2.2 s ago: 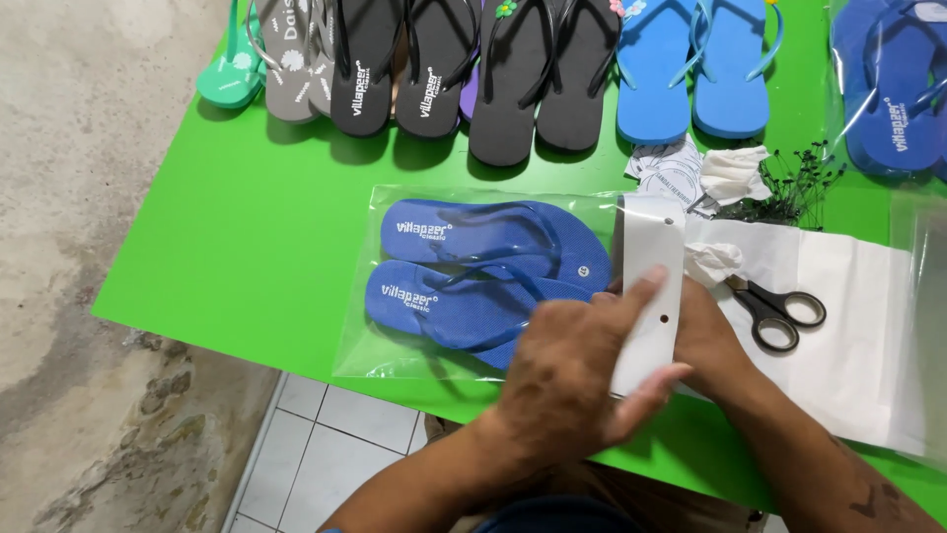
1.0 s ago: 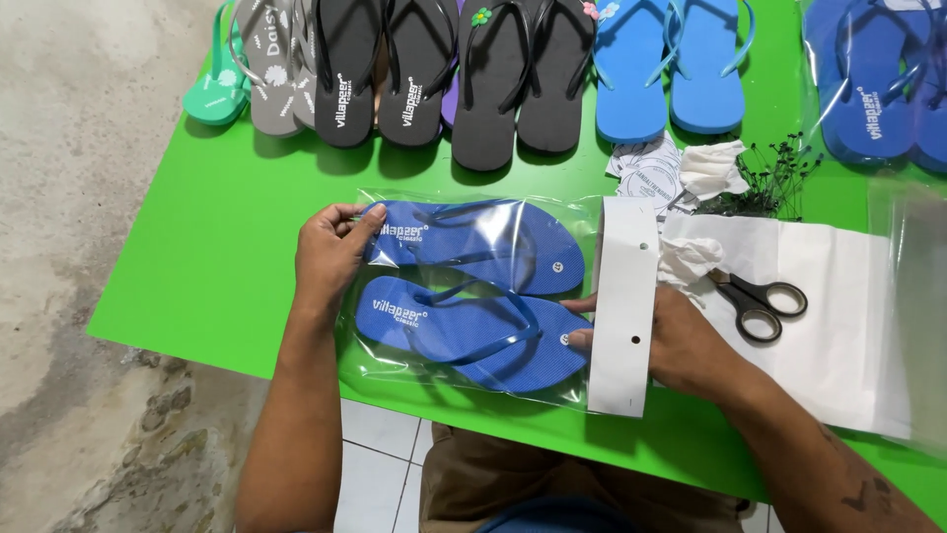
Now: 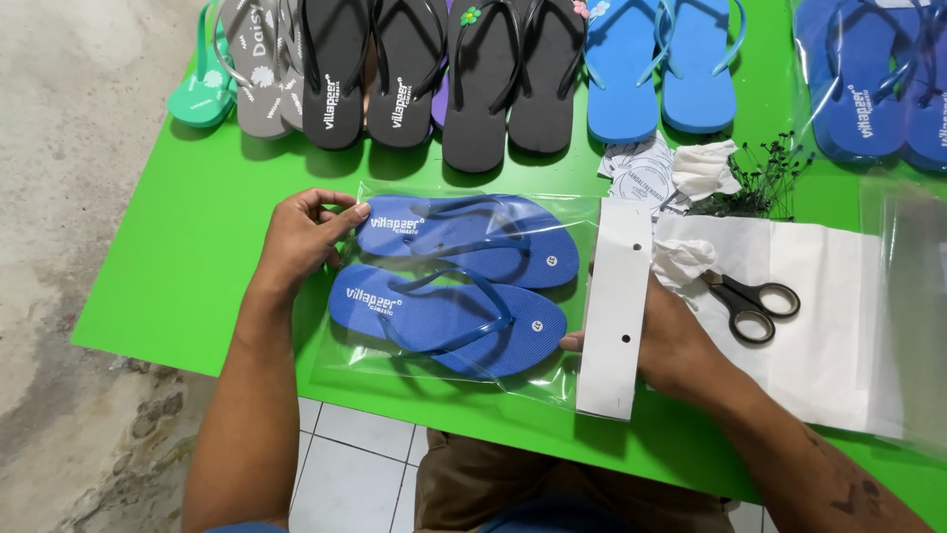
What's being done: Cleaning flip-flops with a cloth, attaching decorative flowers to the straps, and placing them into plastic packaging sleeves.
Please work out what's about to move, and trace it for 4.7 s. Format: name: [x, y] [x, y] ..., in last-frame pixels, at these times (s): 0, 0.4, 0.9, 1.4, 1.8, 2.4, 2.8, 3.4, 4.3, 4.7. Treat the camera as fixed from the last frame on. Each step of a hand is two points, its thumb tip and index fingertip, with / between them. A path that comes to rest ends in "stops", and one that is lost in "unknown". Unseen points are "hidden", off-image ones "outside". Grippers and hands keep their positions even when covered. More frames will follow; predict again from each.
dark blue flip-flop: [448, 321] [445, 330] [459, 332] [468, 339] [519, 329] stops
square paper label with round logo: hidden hidden hidden hidden [646, 182] [646, 182] [645, 177] [764, 171] [752, 240] [754, 218]
left hand: [363, 211]/[352, 205] [365, 209]/[344, 194] [420, 255]/[398, 209] [429, 256]/[401, 206] [433, 233]/[406, 196] [636, 189]/[652, 151] [611, 189]/[639, 162] [750, 168]/[728, 183] [753, 218]/[722, 234] [730, 231]/[702, 232]
right hand: [572, 340]/[587, 275] [564, 337]/[570, 258] [551, 337]/[570, 244] [551, 332]/[557, 253] [716, 281]/[706, 232] [764, 242]/[762, 229] [758, 241]/[758, 230] [782, 231]/[787, 205] [770, 241]/[774, 249] [765, 247]/[771, 259]

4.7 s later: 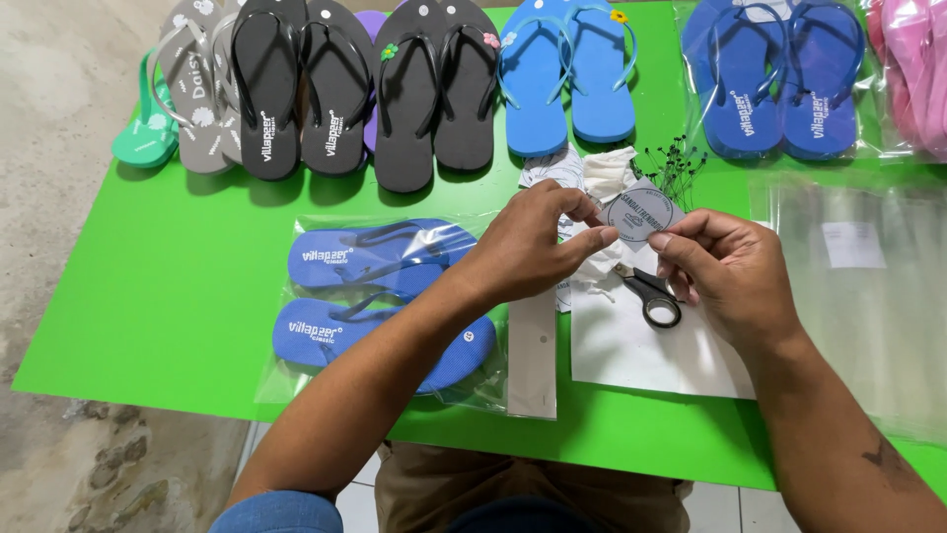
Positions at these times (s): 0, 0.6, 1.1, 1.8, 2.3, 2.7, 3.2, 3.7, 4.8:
clear plastic sleeve with white header: [414, 314] [414, 314] [414, 314] [428, 313] [428, 314] [432, 316] [427, 315] [425, 319] [536, 302]
dark blue flip-flop: [386, 258] [386, 258] [386, 258] [386, 258] [386, 258] [386, 258] [386, 258] [391, 264] [464, 309]
dark blue flip-flop: [360, 333] [360, 333] [360, 333] [360, 333] [360, 333] [360, 333] [360, 333] [380, 346] [522, 312]
square paper label with round logo: [641, 215] [631, 239] [602, 272] [517, 307] [469, 301] [470, 302] [470, 302] [467, 309] [538, 230]
left hand: [614, 227]/[598, 231] [605, 243]/[594, 245] [563, 246]/[559, 228] [310, 292]/[281, 263] [320, 303]/[285, 268] [325, 308]/[285, 268] [483, 223]/[470, 179] [511, 219]/[503, 220] [468, 173]/[474, 187]
right hand: [653, 240]/[660, 250] [655, 231]/[655, 236] [624, 276]/[633, 295] [553, 304]/[553, 326] [484, 294]/[495, 302] [570, 231]/[555, 279] [542, 285]/[553, 314] [541, 285]/[554, 311] [655, 185]/[636, 208]

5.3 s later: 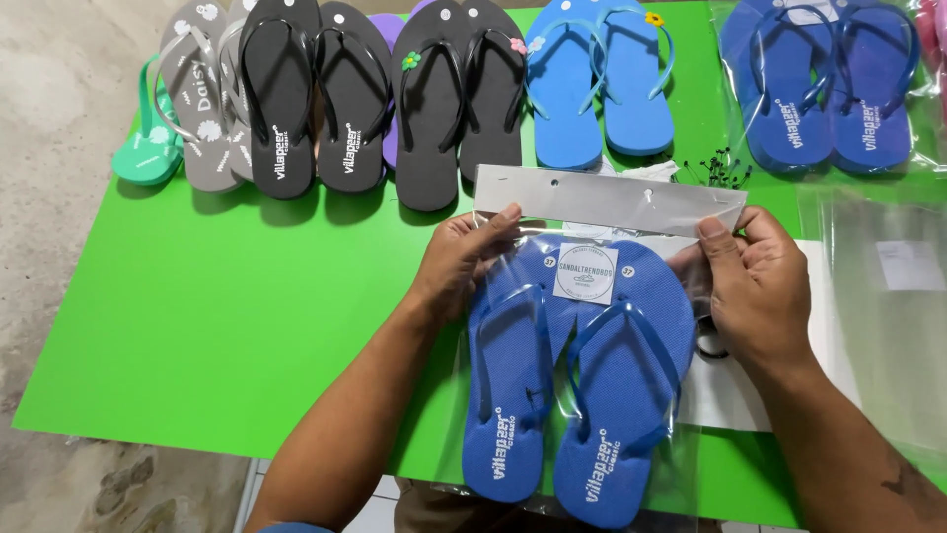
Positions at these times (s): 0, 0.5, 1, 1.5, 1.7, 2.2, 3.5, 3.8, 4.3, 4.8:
clear plastic sleeve with white header: [587, 343] [585, 359] [588, 359] [590, 357] [591, 357] [502, 218] [503, 219] [544, 171] [871, 36] [857, 37]
dark blue flip-flop: [511, 366] [506, 387] [510, 384] [514, 381] [515, 380] [482, 275] [490, 271] [518, 229] [803, 47] [813, 45]
dark blue flip-flop: [624, 382] [620, 402] [624, 400] [627, 398] [629, 395] [574, 216] [575, 210] [623, 170] [941, 31] [926, 33]
square paper label with round logo: [586, 274] [584, 296] [590, 294] [589, 288] [589, 285] [463, 160] [461, 155] [506, 105] [705, 21] outside
left hand: [517, 212]/[529, 227] [530, 232]/[525, 243] [528, 225]/[545, 236] [521, 216]/[523, 244] [517, 215]/[526, 236] [369, 164]/[411, 158] [347, 174]/[389, 174] [331, 187]/[387, 163] [427, 191]/[473, 209] [436, 189]/[481, 211]
right hand: [705, 218]/[700, 238] [671, 242]/[674, 247] [681, 232]/[673, 244] [712, 214]/[681, 232] [733, 205]/[686, 228] [780, 216]/[629, 235] [583, 325]/[579, 303] [616, 293]/[612, 280] [853, 114]/[871, 115] [861, 102]/[866, 100]

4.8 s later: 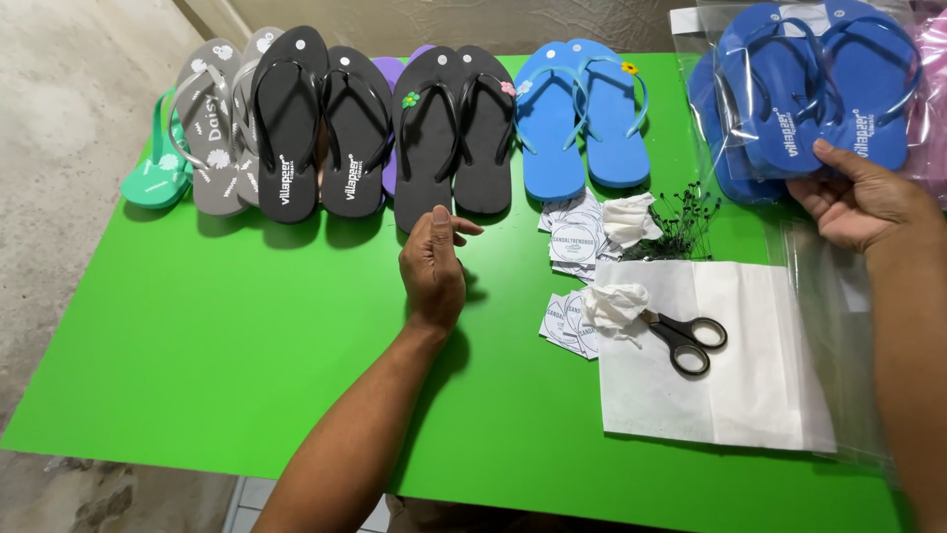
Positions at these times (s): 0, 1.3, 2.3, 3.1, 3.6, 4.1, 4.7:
left hand: [437, 214]/[478, 235] [458, 215]/[490, 239] [503, 241]/[500, 247] [509, 246]/[507, 248] [515, 254]/[511, 255] [576, 246]/[578, 232] [616, 212]/[612, 207]
right hand: [817, 141]/[822, 140] [716, 171]/[740, 124] [736, 172]/[775, 141] [697, 271]/[709, 290] [703, 272]/[711, 275] [692, 275]/[702, 274] [692, 276]/[700, 274]

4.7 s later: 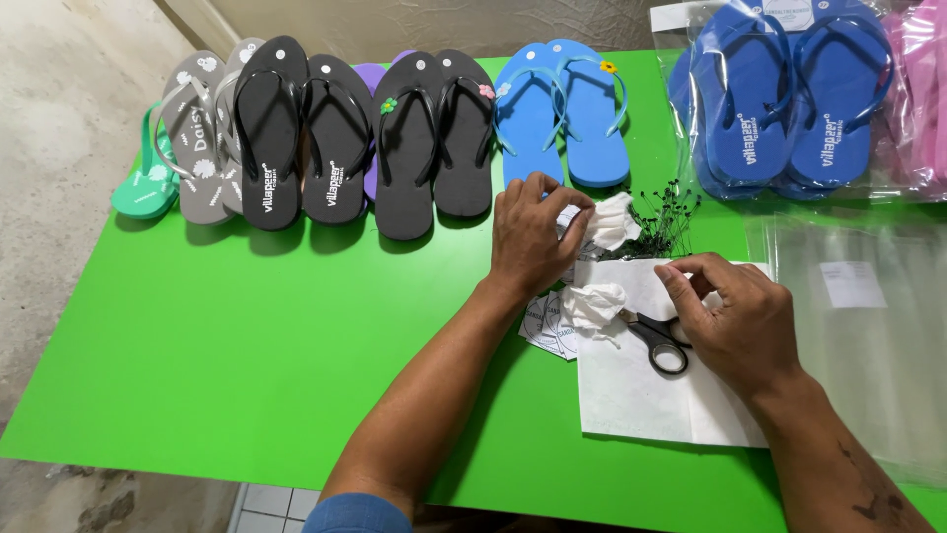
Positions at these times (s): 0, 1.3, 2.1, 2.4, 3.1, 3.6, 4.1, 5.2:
white tissue cloth: [608, 222] [682, 252] [676, 244] [672, 240] [680, 239] [685, 252] [682, 265] [685, 261]
left hand: [590, 212]/[586, 207] [680, 280]/[644, 248] [620, 221]/[619, 235] [638, 231]/[643, 240] [617, 220]/[618, 228] [622, 226]/[621, 232] [635, 226]/[648, 236] [623, 249]/[675, 223]
right hand: [664, 274]/[673, 273] [703, 257]/[709, 251] [663, 289]/[741, 227] [687, 261]/[695, 254] [751, 234]/[738, 239] [720, 239]/[707, 243] [736, 233]/[707, 236] [735, 240]/[716, 230]

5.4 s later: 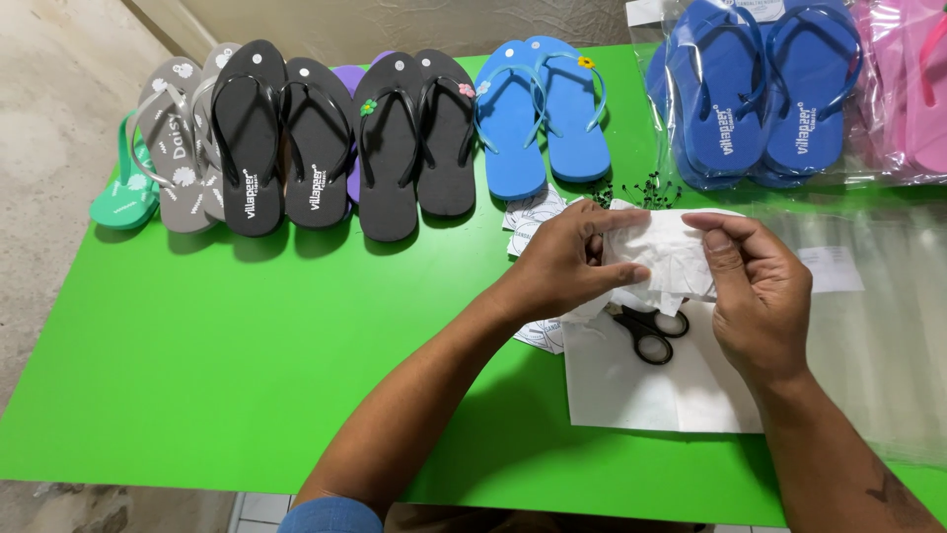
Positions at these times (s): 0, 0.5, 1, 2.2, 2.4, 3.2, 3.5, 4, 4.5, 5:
white tissue cloth: [669, 256] [660, 261] [657, 252] [657, 257] [642, 246] [698, 253] [734, 250] [716, 257] stops
light blue flip-flop with pale flower: [511, 120] [511, 120] [511, 120] [511, 120] [511, 120] [511, 120] [511, 120] [520, 115] [533, 124] [529, 117]
left hand: [642, 273]/[645, 213] [636, 246]/[631, 246] [644, 254]/[638, 250] [653, 234]/[666, 249] [649, 239]/[659, 230] [660, 254]/[655, 247] [590, 202]/[584, 199] [559, 177]/[499, 136] [520, 157]/[505, 130] [580, 174]/[537, 130]
right hand: [711, 233]/[691, 219] [672, 257]/[692, 248] [666, 259]/[687, 241] [668, 257]/[686, 265] [650, 273]/[651, 267] [669, 256]/[678, 239] [698, 243]/[714, 236] [687, 257]/[693, 249] stops

